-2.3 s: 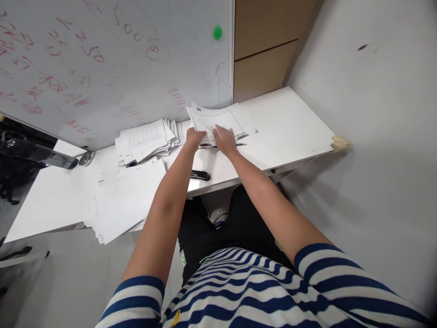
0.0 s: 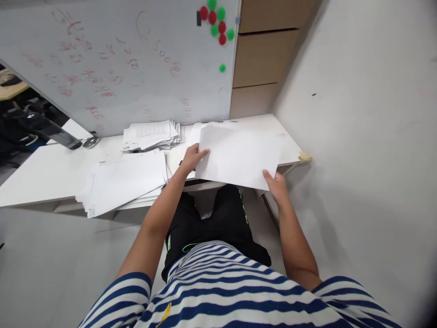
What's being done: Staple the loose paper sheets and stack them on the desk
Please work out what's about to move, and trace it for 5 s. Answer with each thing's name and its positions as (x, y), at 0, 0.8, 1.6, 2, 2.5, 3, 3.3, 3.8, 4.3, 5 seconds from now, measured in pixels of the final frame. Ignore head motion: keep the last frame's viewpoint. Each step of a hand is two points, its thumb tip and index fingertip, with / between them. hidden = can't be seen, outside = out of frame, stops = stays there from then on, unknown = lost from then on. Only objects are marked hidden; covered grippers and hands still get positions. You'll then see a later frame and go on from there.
set of white paper sheets: (239, 156) (237, 186) (234, 187) (231, 191) (233, 192) (234, 193) (233, 194) (236, 186) (227, 183) (230, 188)
left hand: (209, 149)/(207, 148) (199, 170)/(194, 164) (198, 171)/(194, 165) (194, 171)/(193, 164) (194, 171)/(193, 165) (194, 171)/(193, 165) (194, 171)/(193, 165) (195, 171)/(193, 165) (195, 170)/(194, 165) (194, 151)/(194, 152)
right hand: (264, 170)/(262, 171) (258, 198)/(259, 197) (255, 195)/(256, 193) (253, 197)/(255, 196) (255, 199)/(258, 197) (257, 201)/(259, 198) (256, 199)/(259, 196) (254, 195)/(258, 189) (243, 193)/(247, 187) (253, 195)/(255, 193)

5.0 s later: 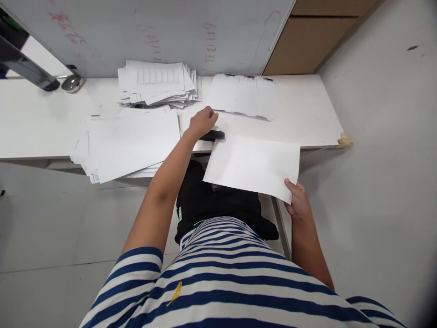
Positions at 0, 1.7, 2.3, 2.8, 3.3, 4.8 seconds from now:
set of white paper sheets: (253, 166) (230, 147) (127, 146) stops
set of white paper sheets: (242, 97) (242, 97) (242, 97) (242, 97) (239, 97) (266, 69)
right hand: (284, 179)/(283, 176) (277, 154)/(272, 153) (153, 136)/(158, 133) (224, 107)/(230, 93) (242, 108)/(241, 104) (311, 83)/(301, 91)

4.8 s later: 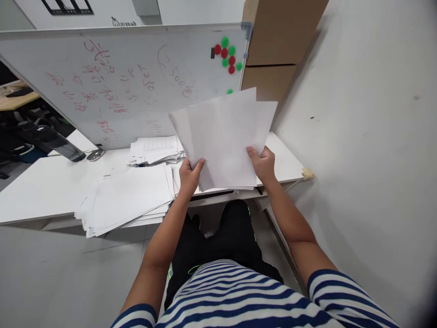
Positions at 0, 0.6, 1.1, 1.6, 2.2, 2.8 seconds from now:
black stapler: hidden (190, 179) (190, 179) (200, 173) (196, 177) (196, 179)
set of white paper sheets: (224, 140) (226, 149) (210, 159) (246, 197) (240, 199) (225, 198)
left hand: (204, 160)/(199, 159) (216, 164)/(213, 165) (209, 169)/(206, 168) (205, 175)/(198, 168) (197, 182)/(191, 176) (190, 179)/(191, 172)
right hand: (248, 147)/(248, 150) (234, 163)/(232, 160) (245, 178)/(245, 175) (264, 213)/(263, 211) (264, 206)/(264, 205) (250, 202)/(249, 200)

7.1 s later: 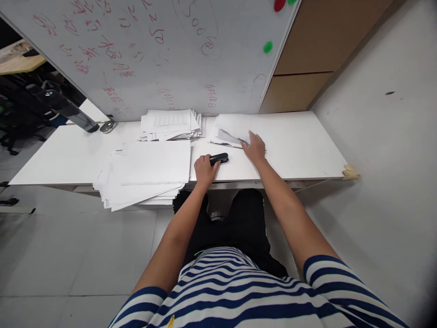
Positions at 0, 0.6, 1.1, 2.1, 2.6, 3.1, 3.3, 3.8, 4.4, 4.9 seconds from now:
set of printed sheets with black smudges: (239, 128) (240, 123) (248, 119) (242, 125) (246, 112) (207, 97) (241, 101) (275, 131) (265, 166) (257, 181)
single white paper sheet: hidden hidden hidden hidden hidden hidden (207, 145) (169, 153) (190, 148) (190, 148)
left hand: (218, 161)/(211, 156) (218, 161)/(211, 156) (220, 162)/(213, 157) (220, 137)/(215, 133) (222, 110)/(220, 112) (169, 43)/(167, 50) (227, 69)/(221, 71) (217, 116)/(207, 126) (214, 186)/(214, 190) (218, 182)/(222, 188)
right hand: (244, 142)/(249, 133) (254, 134)/(251, 140) (259, 132)/(253, 139) (247, 138)/(246, 136) (252, 134)/(249, 133) (255, 132)/(251, 130) (283, 131)/(282, 126) (357, 151)/(333, 142) (272, 185)/(261, 170) (259, 201)/(248, 190)

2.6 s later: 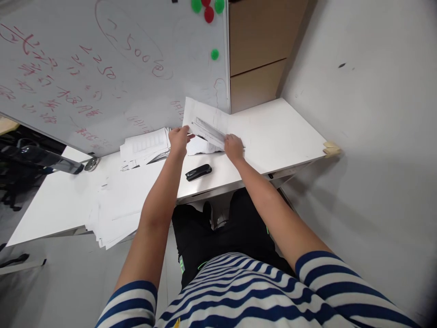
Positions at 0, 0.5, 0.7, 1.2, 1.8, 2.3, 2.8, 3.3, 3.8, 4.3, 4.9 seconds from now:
black stapler: (199, 172) (199, 172) (199, 172) (199, 172) (199, 172) (199, 172) (199, 172) (199, 172) (203, 169) (206, 174) (209, 173)
set of printed sheets with black smudges: (208, 123) (160, 124) (190, 118) (214, 142) (234, 169) (235, 184) (240, 192) (238, 161) (261, 174) (252, 196) (242, 197)
single white paper sheet: hidden hidden (180, 164) (143, 183) (169, 169) stops
left hand: (187, 126)/(186, 129) (97, 94)/(95, 101) (155, 104)/(149, 106) (160, 146)/(156, 157) (200, 200)/(201, 204) (202, 195)/(209, 200) (213, 205)/(216, 201) (206, 185)/(207, 185) (204, 174)/(200, 165) (205, 181)/(202, 174) (212, 159)/(210, 163)
right hand: (227, 138)/(225, 138) (229, 136)/(226, 134) (251, 130)/(252, 124) (312, 139)/(293, 133) (249, 188)/(236, 175) (249, 204)/(236, 195) (271, 195)/(268, 190) (258, 173)/(260, 173) (281, 193)/(284, 188) (280, 207)/(282, 203) (269, 204)/(269, 201)

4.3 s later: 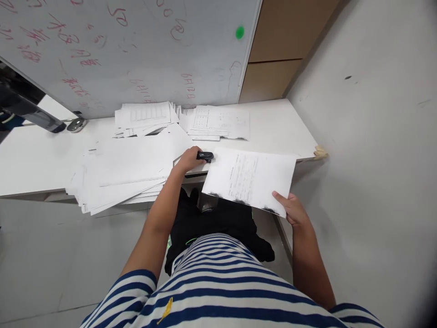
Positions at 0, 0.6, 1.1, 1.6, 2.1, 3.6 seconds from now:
set of printed sheets with black smudges: (249, 179) (240, 179) (244, 177) (307, 179) hidden (134, 161)
single white paper sheet: (171, 142) (171, 142) (171, 142) (170, 141) (170, 100) (218, 130)
left hand: (204, 162)/(202, 154) (216, 141)/(213, 144) (215, 141)/(213, 145) (180, 148)/(157, 138) (174, 118)/(164, 108) (160, 206)/(160, 200)
right hand: (272, 193)/(272, 191) (262, 190)/(261, 188) (271, 188)/(271, 187) (321, 203)/(325, 205) unknown

